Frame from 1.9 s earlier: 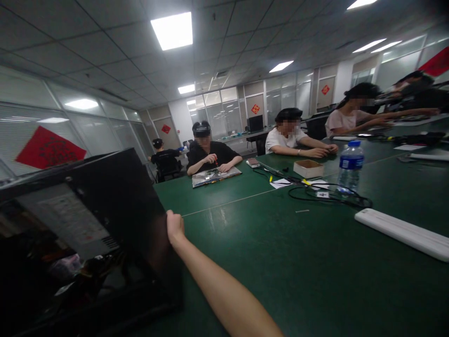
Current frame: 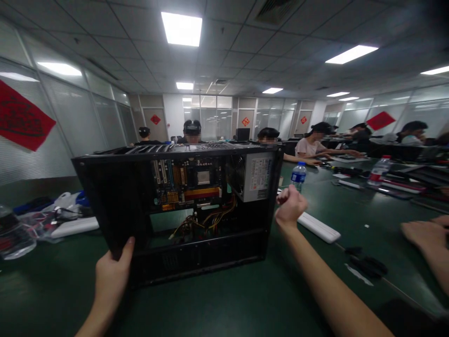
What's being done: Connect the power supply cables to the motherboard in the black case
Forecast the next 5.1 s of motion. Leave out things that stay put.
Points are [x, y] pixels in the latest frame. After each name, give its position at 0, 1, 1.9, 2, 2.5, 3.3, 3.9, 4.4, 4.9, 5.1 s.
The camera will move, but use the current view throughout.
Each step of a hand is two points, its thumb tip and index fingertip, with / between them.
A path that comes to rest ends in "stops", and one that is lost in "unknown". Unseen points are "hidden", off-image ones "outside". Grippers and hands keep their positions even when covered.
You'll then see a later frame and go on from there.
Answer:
multicolored power cable bundle with black connector: [210, 220] hidden [201, 205] [197, 200] [198, 211] [228, 206] [206, 211] [204, 209] [191, 205] [195, 213]
left hand: [136, 240]/[132, 251] [137, 240]/[134, 247] [175, 223]/[160, 201] [185, 198]/[185, 193] [197, 208]/[196, 199] [177, 217]/[176, 192] [195, 213]/[203, 195] [193, 207]/[203, 188] [184, 188]/[190, 183] [191, 195]/[192, 198]

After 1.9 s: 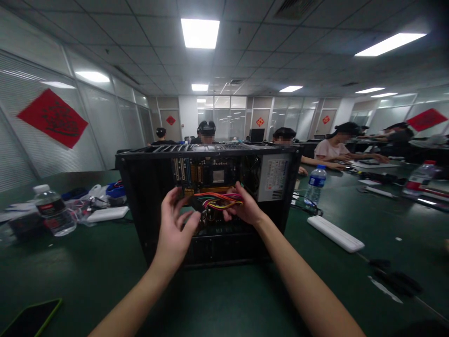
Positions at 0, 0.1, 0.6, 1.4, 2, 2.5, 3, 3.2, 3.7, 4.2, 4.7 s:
multicolored power cable bundle with black connector: [216, 200] [214, 195] [221, 206] [255, 197] [238, 201] [234, 199] [214, 197] [213, 207] [222, 209] [218, 210] [218, 215]
left hand: [195, 213]/[182, 194] [204, 192]/[203, 187] [215, 200]/[214, 193] [202, 205]/[200, 185] [217, 203]/[222, 188] [214, 198]/[222, 183] [203, 182]/[207, 179] [208, 190]/[208, 193] [219, 197]/[221, 198] [216, 201]/[220, 195] [215, 206]/[211, 218]
right hand: [234, 183]/[228, 205] [230, 184]/[222, 207] [205, 192]/[217, 197] [264, 188]/[267, 182] [222, 193]/[221, 183] [221, 186]/[217, 175] [217, 175]/[209, 183] [221, 208]/[219, 212] [224, 194]/[219, 198] [215, 197]/[215, 196] [219, 202]/[221, 207]

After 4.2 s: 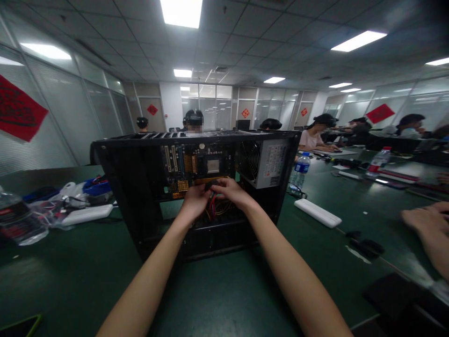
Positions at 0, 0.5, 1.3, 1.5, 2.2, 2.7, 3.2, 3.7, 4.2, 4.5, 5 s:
left hand: [212, 192]/[217, 185] [211, 197]/[208, 209] [209, 200]/[208, 201] [209, 200]/[207, 201] [210, 199]/[207, 201] [211, 198]/[206, 199] [207, 200]/[207, 208] [208, 199]/[208, 205] [208, 195]/[205, 199] stops
right hand: [211, 188]/[211, 187] [214, 193]/[217, 197] [218, 194]/[219, 200] [218, 195]/[219, 200] [217, 194]/[217, 199] [216, 194]/[216, 200] [215, 197]/[215, 199] [214, 195]/[214, 197] [214, 196]/[213, 199] [221, 195]/[216, 202] [223, 198]/[220, 199]

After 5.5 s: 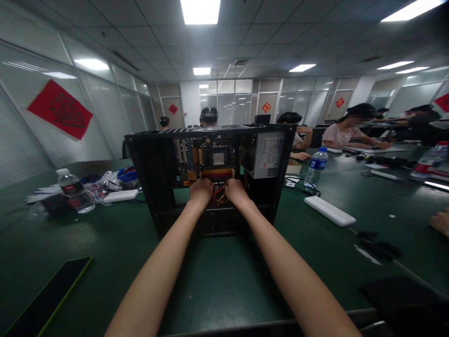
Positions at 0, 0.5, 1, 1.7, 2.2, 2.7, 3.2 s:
left hand: [214, 184]/[211, 187] [203, 214]/[192, 214] [193, 217]/[184, 217] [193, 226]/[184, 218] [190, 221]/[183, 215] stops
right hand: [227, 186]/[225, 189] [218, 213]/[228, 208] [224, 215]/[232, 212] [223, 214]/[231, 211] [221, 214]/[231, 211] [220, 213]/[231, 210] [239, 210]/[245, 205]

